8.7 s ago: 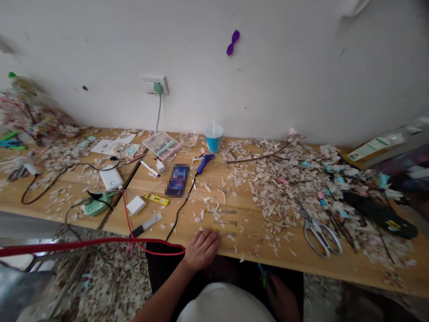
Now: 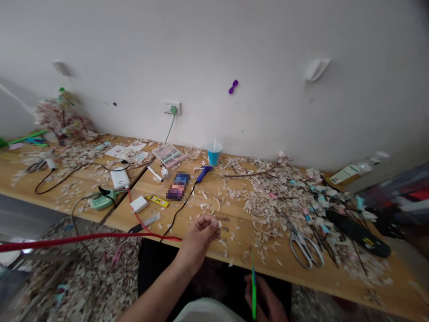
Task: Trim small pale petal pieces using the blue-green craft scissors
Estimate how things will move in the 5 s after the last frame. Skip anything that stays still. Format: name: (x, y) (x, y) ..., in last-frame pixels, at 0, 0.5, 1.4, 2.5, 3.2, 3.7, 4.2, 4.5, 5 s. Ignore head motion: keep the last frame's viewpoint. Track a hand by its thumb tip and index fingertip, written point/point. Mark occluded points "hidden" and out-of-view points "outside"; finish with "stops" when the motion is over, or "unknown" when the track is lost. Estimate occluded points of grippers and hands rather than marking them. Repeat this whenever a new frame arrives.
blue-green craft scissors: (254, 284) (238, 265) (234, 256) (237, 257) (240, 254) stops
small pale petal piece: (219, 224) (226, 237) (230, 236) (233, 238) (236, 235) (236, 234) (234, 236) stops
left hand: (219, 222)/(217, 224) (226, 237)/(226, 235) (232, 238)/(227, 239) (236, 239)/(232, 240) (240, 238)/(236, 239) (240, 237)/(238, 239) (238, 238)/(237, 242) (239, 240)/(237, 243) (241, 240)/(240, 242)
right hand: (249, 289)/(250, 270) (232, 281)/(232, 264) (231, 270)/(228, 262) (236, 272)/(233, 266) (240, 270)/(236, 264) (241, 270)/(236, 259) (242, 271)/(238, 262) (244, 272)/(240, 263) (248, 271)/(245, 259)

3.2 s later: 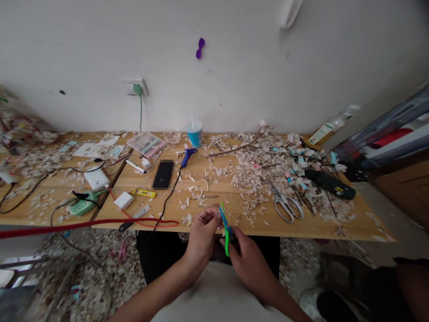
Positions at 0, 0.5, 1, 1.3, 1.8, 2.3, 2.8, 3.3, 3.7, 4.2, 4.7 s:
left hand: (223, 214)/(220, 216) (223, 213)/(222, 215) (222, 214)/(222, 217) (223, 215)/(222, 219) (224, 216)/(224, 218) (225, 218)/(223, 220) (219, 222)/(222, 220) (224, 218)/(223, 221) stops
right hand: (228, 241)/(224, 237) (229, 240)/(224, 232) (230, 241)/(226, 234) (232, 241)/(228, 235) (236, 239)/(233, 230) (238, 242)/(235, 233) (236, 242)/(235, 235) (235, 241)/(235, 239) stops

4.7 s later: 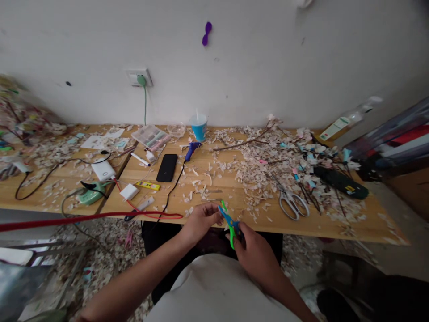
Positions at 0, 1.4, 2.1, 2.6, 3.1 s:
blue-green craft scissors: (231, 223) (228, 228) (232, 239) (242, 245) (246, 248)
left hand: (227, 215)/(224, 216) (216, 220)/(218, 222) (198, 210)/(199, 213) (189, 211)/(193, 213) (177, 180)/(168, 172)
right hand: (236, 237)/(235, 234) (231, 241)/(233, 242) (239, 247)/(237, 245) (245, 253)/(243, 246) (252, 255)/(248, 250)

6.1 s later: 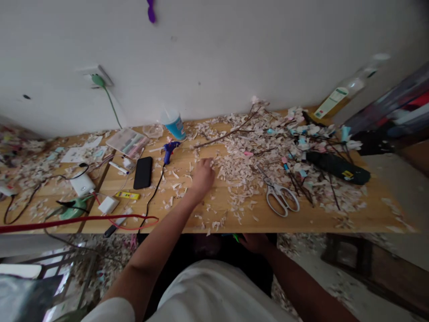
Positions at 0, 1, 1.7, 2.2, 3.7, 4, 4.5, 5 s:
blue-green craft scissors: (237, 238) hidden (236, 236) (230, 248) (206, 247) (204, 245) stops
small pale petal piece: hidden (227, 167) (227, 161) (197, 192) (181, 233) stops
left hand: (216, 170)/(219, 161) (227, 168)/(229, 167) (230, 161)/(226, 160) (198, 190)/(195, 183) (184, 239)/(181, 228) (186, 238)/(181, 227) stops

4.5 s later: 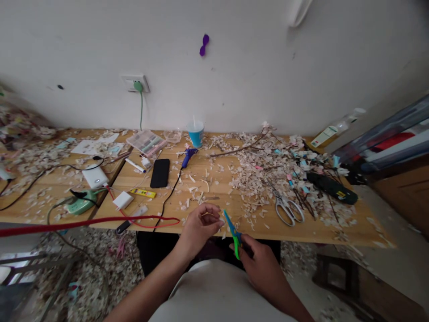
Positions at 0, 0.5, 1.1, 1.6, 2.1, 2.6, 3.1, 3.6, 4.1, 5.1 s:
right hand: (235, 246)/(234, 246) (233, 251)/(236, 251) (234, 254)/(237, 252) (235, 252)/(238, 253) (236, 251)/(239, 252) (239, 252)/(241, 254) (239, 246)/(237, 244) (234, 248)/(234, 245) (238, 243)/(238, 242) (233, 244)/(232, 243)

